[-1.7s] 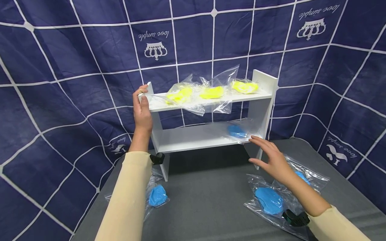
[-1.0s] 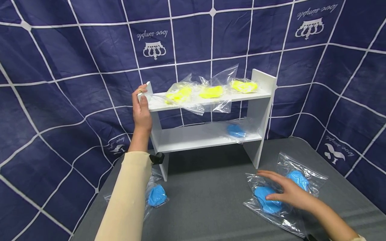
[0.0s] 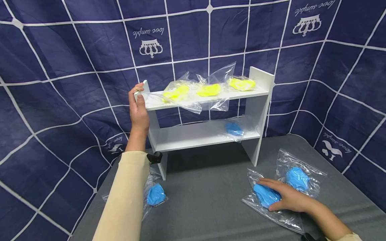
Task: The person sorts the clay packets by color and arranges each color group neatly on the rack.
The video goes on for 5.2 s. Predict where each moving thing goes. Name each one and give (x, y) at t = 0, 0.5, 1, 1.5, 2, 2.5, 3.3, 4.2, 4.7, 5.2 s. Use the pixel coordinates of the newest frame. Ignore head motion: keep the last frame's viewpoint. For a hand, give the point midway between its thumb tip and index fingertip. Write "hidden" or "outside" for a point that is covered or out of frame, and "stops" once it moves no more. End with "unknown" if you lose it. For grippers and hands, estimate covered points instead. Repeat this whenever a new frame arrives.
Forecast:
blue clay packet: (267, 195) (266, 195) (262, 194) (257, 185) (255, 178) (249, 164) (221, 128) (215, 129) stops
right hand: (263, 198) (260, 198) (256, 195) (251, 186) (250, 179) (244, 167) (214, 128) (210, 127) (228, 126) (258, 135)

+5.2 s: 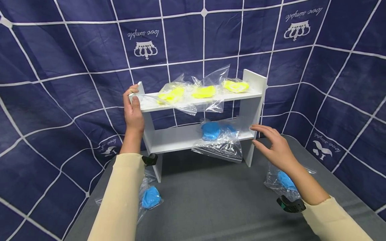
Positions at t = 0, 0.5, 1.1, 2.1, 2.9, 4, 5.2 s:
blue clay packet: (286, 180) (286, 180) (286, 180) (288, 177) (287, 177) (284, 160) (231, 138)
right hand: (252, 135) (270, 147) (278, 163) (287, 178) (286, 180) (283, 163) (230, 141)

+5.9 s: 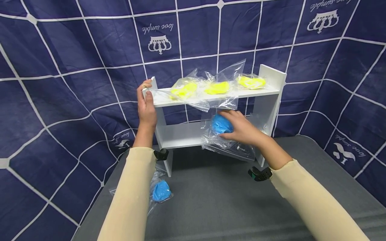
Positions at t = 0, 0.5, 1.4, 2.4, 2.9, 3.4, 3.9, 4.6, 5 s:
blue clay packet: (222, 125) (213, 122) (212, 125) stops
left hand: (145, 89) (146, 89) (146, 89) (145, 89) (145, 90) (146, 89) (145, 88) (144, 115) (155, 157)
right hand: (218, 125) (208, 122) (208, 122) (265, 95) (285, 63) (276, 70) (275, 73) stops

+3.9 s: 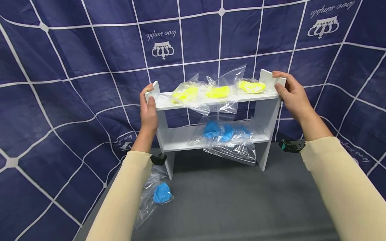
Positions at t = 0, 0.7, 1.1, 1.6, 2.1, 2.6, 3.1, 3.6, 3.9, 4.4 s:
blue clay packet: (162, 193) (162, 193) (162, 193) (162, 193) (164, 193) (165, 192) (166, 192) (169, 184) (174, 179) (177, 148)
left hand: (148, 92) (146, 117) (156, 158) (158, 189) (159, 196) (159, 196) (160, 196) (164, 187) (168, 182) (171, 152)

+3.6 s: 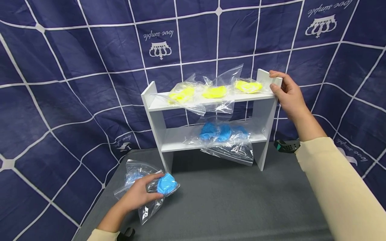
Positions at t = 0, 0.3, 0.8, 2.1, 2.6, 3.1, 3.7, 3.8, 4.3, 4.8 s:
blue clay packet: (166, 184) (171, 179) (173, 148) (189, 130) stops
left hand: (161, 188) (165, 182) (167, 152) (184, 130) (188, 132) (186, 130) (166, 141) (160, 144) (132, 155) (131, 167)

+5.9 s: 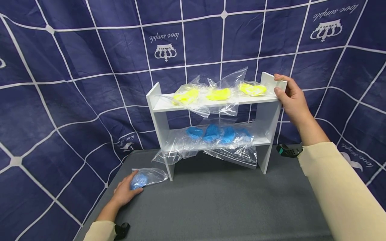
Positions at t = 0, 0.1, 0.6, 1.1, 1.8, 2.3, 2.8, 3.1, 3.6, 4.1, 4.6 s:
pale blue clay packet: (139, 181) (139, 181) (141, 182) (140, 181) (156, 187) (183, 190) (194, 163) (204, 152) (212, 129) stops
left hand: (136, 182) (136, 183) (135, 186) (134, 184) (151, 188) (177, 190) (185, 163) (194, 152) (201, 129) (203, 126) (203, 130)

